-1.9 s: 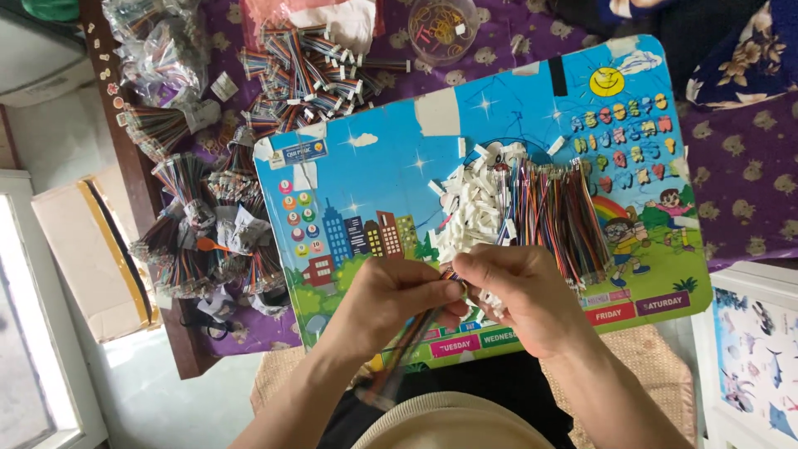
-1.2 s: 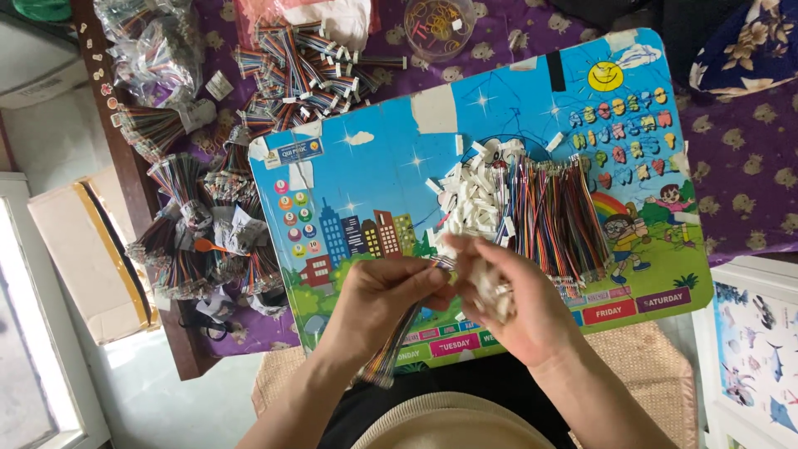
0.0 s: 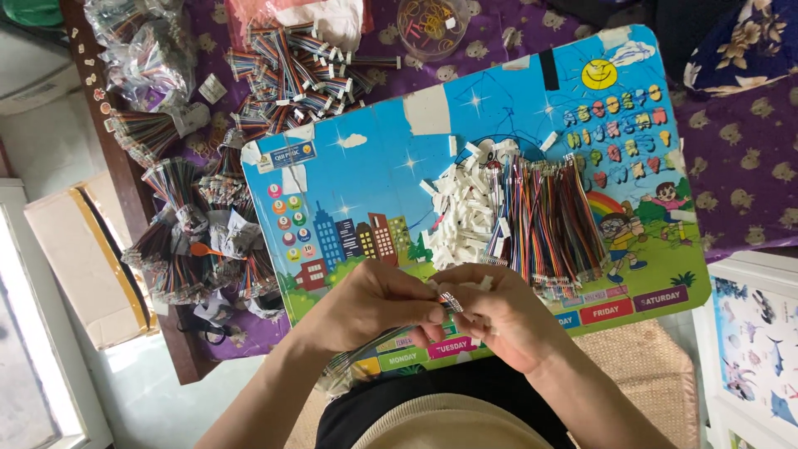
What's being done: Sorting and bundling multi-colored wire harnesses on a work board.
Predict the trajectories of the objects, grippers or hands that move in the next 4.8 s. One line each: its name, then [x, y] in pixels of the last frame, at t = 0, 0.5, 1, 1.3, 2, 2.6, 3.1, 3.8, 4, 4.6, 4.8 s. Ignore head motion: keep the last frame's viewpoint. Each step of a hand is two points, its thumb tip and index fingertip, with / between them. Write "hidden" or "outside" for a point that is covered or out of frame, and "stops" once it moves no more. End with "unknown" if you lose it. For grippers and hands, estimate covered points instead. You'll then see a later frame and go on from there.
multi-colored wire harness: [384, 334] [378, 332] [377, 329] [375, 327] [372, 325] [376, 322] [381, 318] [357, 261] [339, 249] stops
multi-colored wire harness: hidden hidden hidden hidden hidden hidden hidden hidden hidden [501, 237] [483, 247]
handful of white plastic connectors: [484, 303] [508, 301] [507, 297] [506, 297] [502, 294] [497, 295] [494, 294] [533, 294] [610, 275] [533, 348] [515, 350]
left hand: [442, 319]/[453, 316] [445, 322]/[450, 325] [443, 322]/[444, 326] [443, 323]/[444, 325] [441, 317]/[444, 319] [441, 311]/[437, 326] [436, 299]/[429, 324] [413, 263]/[409, 254] [466, 274]/[461, 253] [492, 313]/[480, 283] [470, 327]/[471, 293]
right hand: [450, 297]/[433, 285] [471, 304]/[452, 297] [467, 306]/[453, 295] [464, 309]/[452, 297] [461, 306]/[454, 298] [449, 300]/[444, 292] [449, 299]/[445, 282] [516, 257]/[505, 253] [630, 217]/[588, 245] [507, 310]/[509, 336] [479, 335]/[477, 348]

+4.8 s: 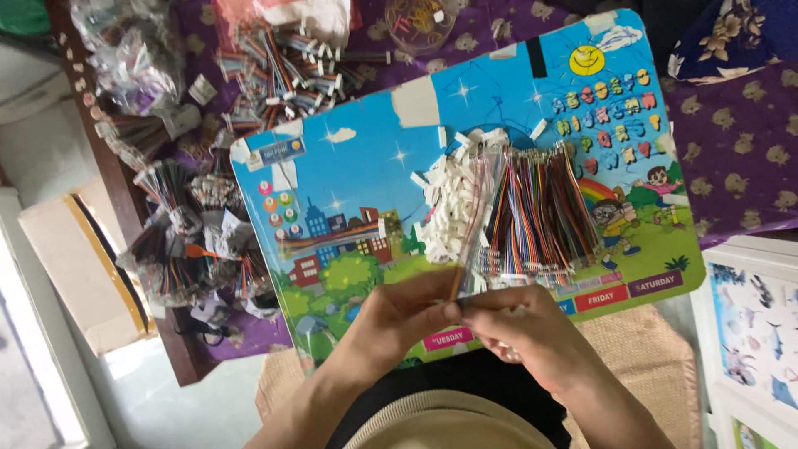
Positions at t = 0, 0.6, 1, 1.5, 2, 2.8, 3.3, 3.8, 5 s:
multi-colored wire harness: [474, 234] [420, 260] [424, 332] [419, 324] [400, 331] [405, 308] [401, 302] [412, 322] [413, 385]
handful of white plastic connectors: [509, 337] [520, 323] [529, 280] [515, 283] [494, 292] [499, 301] [497, 292] [503, 304] [507, 319]
left hand: [461, 314]/[463, 281] [426, 235]/[443, 240] [479, 297]/[470, 315] [471, 291]/[472, 306] [440, 293]/[447, 305] [441, 296]/[420, 328] [436, 284]/[418, 318] [450, 312]/[433, 341] [452, 346]/[459, 357]
right hand: [472, 323]/[470, 336] [471, 322]/[501, 359] [474, 267]/[470, 288] [476, 262]/[466, 284] [462, 258]/[484, 302] [458, 265]/[457, 305] [460, 262]/[461, 289] [462, 282]/[460, 285] [452, 308]/[456, 340]

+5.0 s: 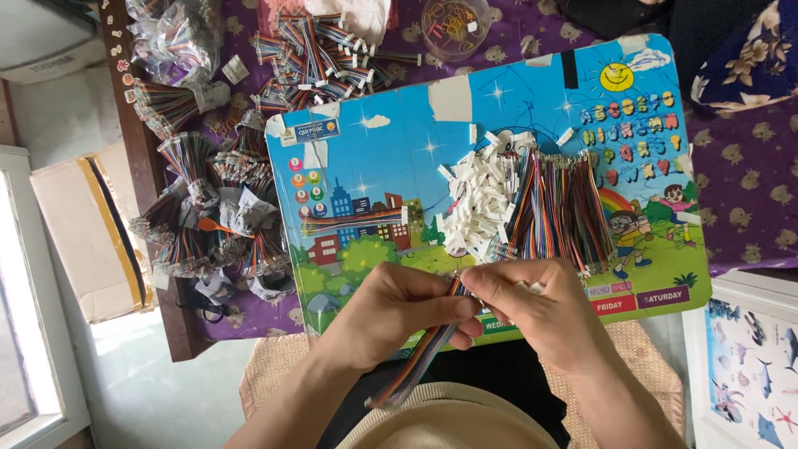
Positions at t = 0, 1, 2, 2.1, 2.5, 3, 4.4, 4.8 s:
multi-colored wire harness: [428, 345] [410, 313] [400, 317] [399, 317] [401, 319] [403, 312] [404, 302] [399, 294]
handful of white plastic connectors: [524, 292] [498, 294] [528, 304] [528, 304] [527, 306] [525, 302] [506, 293] [496, 298]
left hand: [472, 308]/[475, 321] [461, 291]/[467, 294] [455, 314]/[458, 324] [455, 314]/[458, 327] [456, 313]/[458, 325] [458, 307]/[453, 319] [455, 289]/[438, 318] [444, 282]/[423, 305]
right hand: [471, 277]/[471, 310] [484, 262]/[462, 251] [490, 300]/[476, 289] [489, 299]/[475, 289] [487, 301]/[475, 290] [482, 298]/[474, 290] [462, 296]/[459, 290] [458, 288]/[456, 274]

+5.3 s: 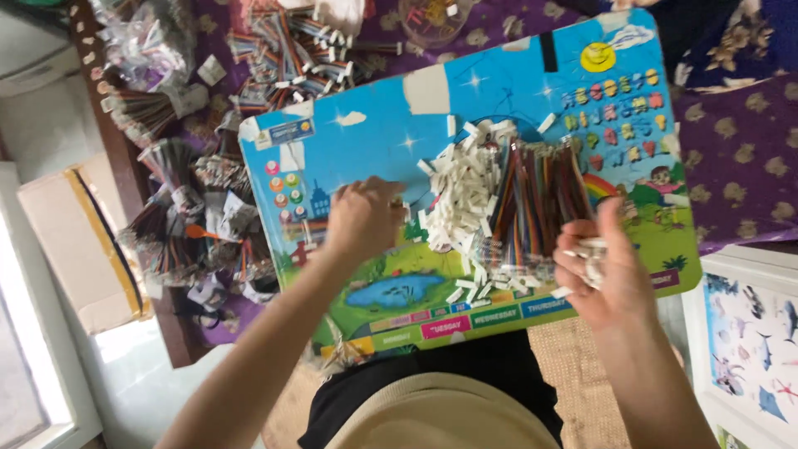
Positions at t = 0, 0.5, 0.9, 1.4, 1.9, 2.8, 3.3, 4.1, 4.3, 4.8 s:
multi-colored wire harness: hidden [498, 202] [440, 209] [456, 279] [430, 274] [417, 249] [424, 342] [421, 339] [443, 334] [394, 324]
handful of white plastic connectors: [590, 261] [534, 300] [518, 321] [527, 370] [501, 356] [499, 348] [523, 318] [492, 274] [469, 258] [485, 289]
left hand: [413, 210]/[401, 206] [486, 243]/[469, 256] [429, 258]/[403, 293] [415, 287]/[458, 296] [378, 242]/[458, 264] [443, 282]/[458, 278] [468, 294]/[469, 299] [465, 305]/[475, 308] [491, 299]/[492, 313] [439, 289]/[448, 296]
right hand: [601, 203]/[563, 225] [523, 254]/[506, 255] [489, 276]/[471, 272] [483, 333]/[502, 356] [466, 322]/[464, 337] [455, 325]/[457, 345] [489, 276]/[482, 298] [491, 245]/[459, 227] [476, 246]/[451, 228] [469, 259]/[450, 239]

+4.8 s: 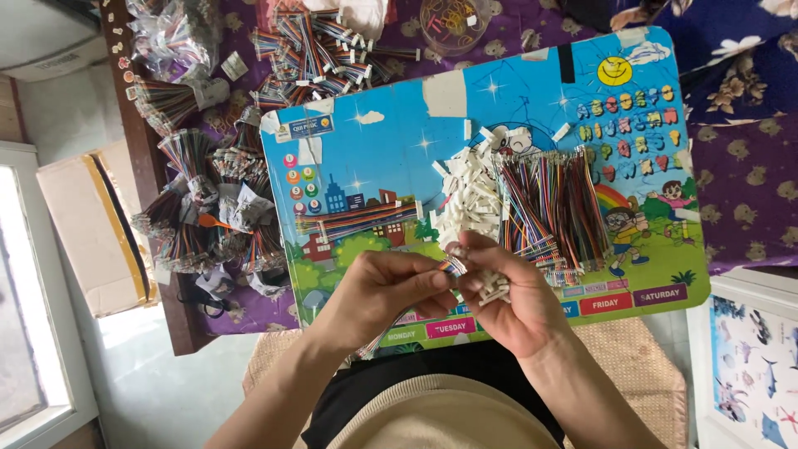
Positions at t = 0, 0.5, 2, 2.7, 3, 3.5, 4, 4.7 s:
multi-colored wire harness: [401, 312] [395, 319] [386, 331] [386, 326] [384, 327] [376, 329] [383, 334] [390, 327]
handful of white plastic connectors: [491, 286] [508, 309] [525, 307] [522, 308] [520, 306] [513, 307] stops
left hand: [447, 280]/[455, 287] [452, 293]/[461, 296] [447, 325]/[442, 342] [445, 330]/[442, 345] [448, 327]/[443, 343] [440, 326]/[430, 342] [443, 326]/[432, 344] [447, 312]/[439, 338]
right hand: [477, 256]/[459, 236] [469, 280]/[455, 274] [477, 319]/[468, 305] [477, 320]/[468, 306] [477, 320]/[468, 305] [467, 317]/[463, 309] [466, 318]/[466, 309] [460, 312]/[457, 304]

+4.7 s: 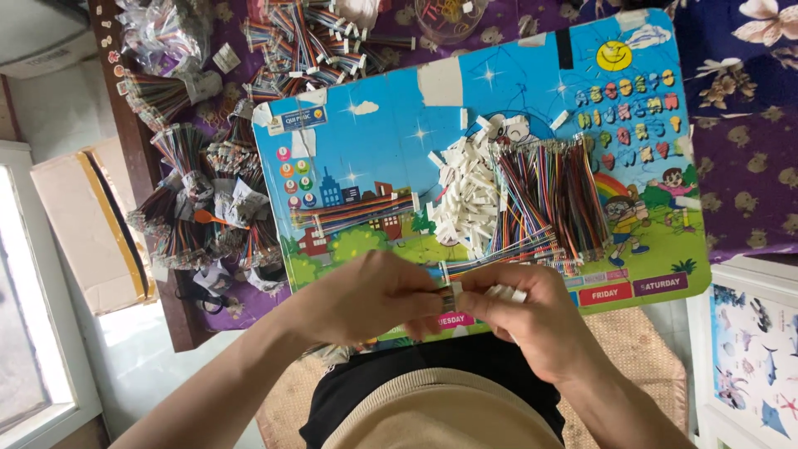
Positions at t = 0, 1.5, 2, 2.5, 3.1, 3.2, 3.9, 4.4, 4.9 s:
multi-colored wire harness: [380, 318] [356, 253] stops
multi-colored wire harness: [499, 254] [499, 254] [491, 238] [429, 251] [417, 235] [399, 247] [409, 333] [405, 331] [404, 337]
handful of white plastic connectors: [506, 296] [571, 262] [492, 338] [473, 346] [480, 329] [482, 326] [493, 301] [496, 311] [495, 315]
left hand: [443, 302]/[435, 328] [443, 240]/[417, 217] [460, 272]/[459, 286] [428, 297]/[450, 294] [436, 282]/[450, 273] [416, 253]/[435, 257] [454, 283]/[451, 304] [456, 284]/[460, 298] [450, 290]/[457, 299]
right hand: [457, 301]/[454, 294] [581, 207]/[542, 226] [473, 306]/[453, 310] [434, 304]/[445, 330] [433, 314]/[426, 310] [434, 322]/[433, 326] [467, 255]/[465, 286] [459, 255]/[450, 269] [459, 263]/[464, 282]

